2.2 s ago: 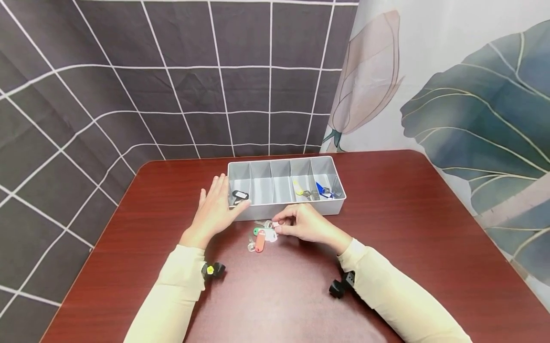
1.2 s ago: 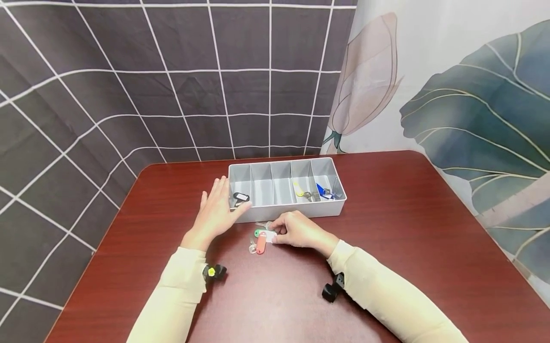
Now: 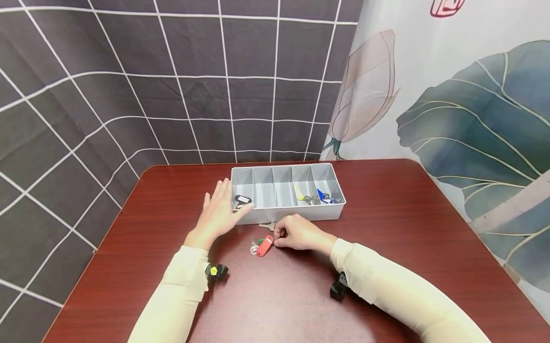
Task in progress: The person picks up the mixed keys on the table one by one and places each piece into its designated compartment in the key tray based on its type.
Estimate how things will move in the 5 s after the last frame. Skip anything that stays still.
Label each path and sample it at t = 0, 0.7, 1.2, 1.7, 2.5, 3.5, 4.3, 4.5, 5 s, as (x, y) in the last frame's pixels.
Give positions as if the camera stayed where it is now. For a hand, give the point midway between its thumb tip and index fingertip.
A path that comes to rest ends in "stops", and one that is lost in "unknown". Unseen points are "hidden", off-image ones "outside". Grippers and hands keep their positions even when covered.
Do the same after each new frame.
key with green tag: (266, 240) (273, 239) (278, 231) (281, 223) (285, 203) (287, 195) stops
right hand: (281, 244) (286, 240) (291, 233) (295, 225) (300, 206) (299, 193) (296, 193) stops

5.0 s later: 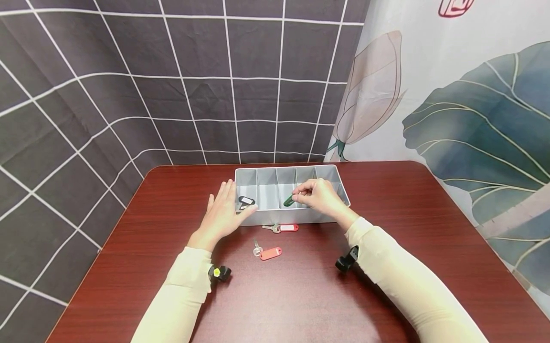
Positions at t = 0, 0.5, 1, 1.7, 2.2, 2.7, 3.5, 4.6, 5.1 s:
right hand: (297, 197) (296, 198) (296, 198) (296, 199) (293, 217) (284, 234) (278, 249) (280, 256) (278, 250)

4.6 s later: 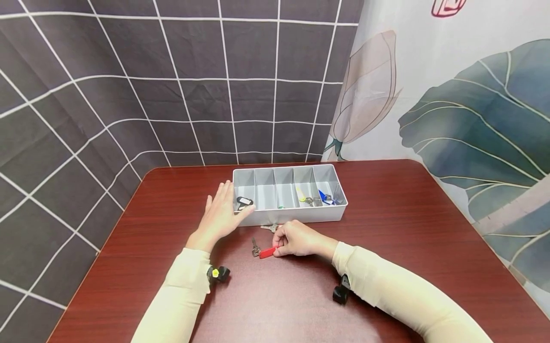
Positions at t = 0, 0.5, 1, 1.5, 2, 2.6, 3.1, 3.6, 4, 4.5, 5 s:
key with plain red tag: (266, 253) (266, 250) (266, 245) (270, 233) (275, 221) (276, 203) (274, 190) (270, 182) (267, 174) (268, 179) (271, 185)
right hand: (278, 255) (277, 250) (277, 243) (280, 232) (286, 220) (290, 201) (289, 190) (281, 178) (277, 169) (275, 171) (274, 175)

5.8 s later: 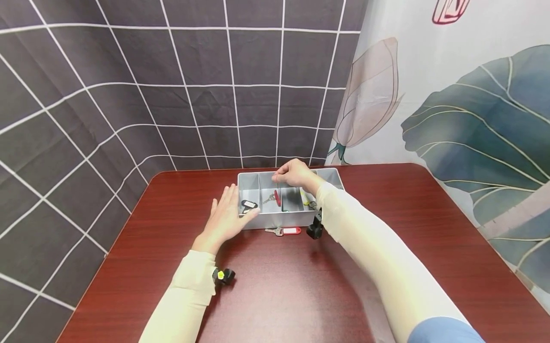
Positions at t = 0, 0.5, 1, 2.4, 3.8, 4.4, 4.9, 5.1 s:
right hand: (276, 179) (281, 182) (292, 190) (300, 237) (297, 239) (300, 244) (297, 240) (295, 239)

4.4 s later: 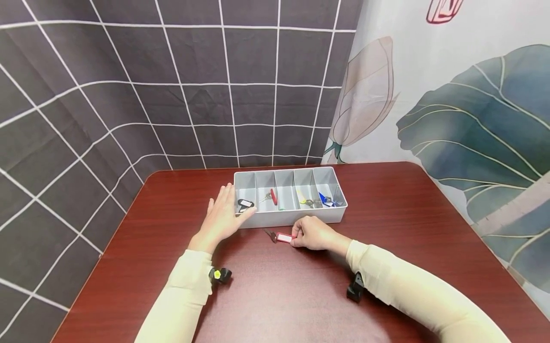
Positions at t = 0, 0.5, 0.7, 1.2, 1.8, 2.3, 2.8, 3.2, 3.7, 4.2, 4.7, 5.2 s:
key with white-labelled red tag: (282, 237) (280, 238) (280, 238) (280, 237) (283, 226) (286, 209) (284, 190) (278, 180) (274, 180) (271, 184) (269, 186) (264, 194)
right hand: (296, 243) (293, 239) (292, 237) (293, 235) (295, 225) (299, 206) (297, 188) (291, 178) (285, 176) (280, 177) stops

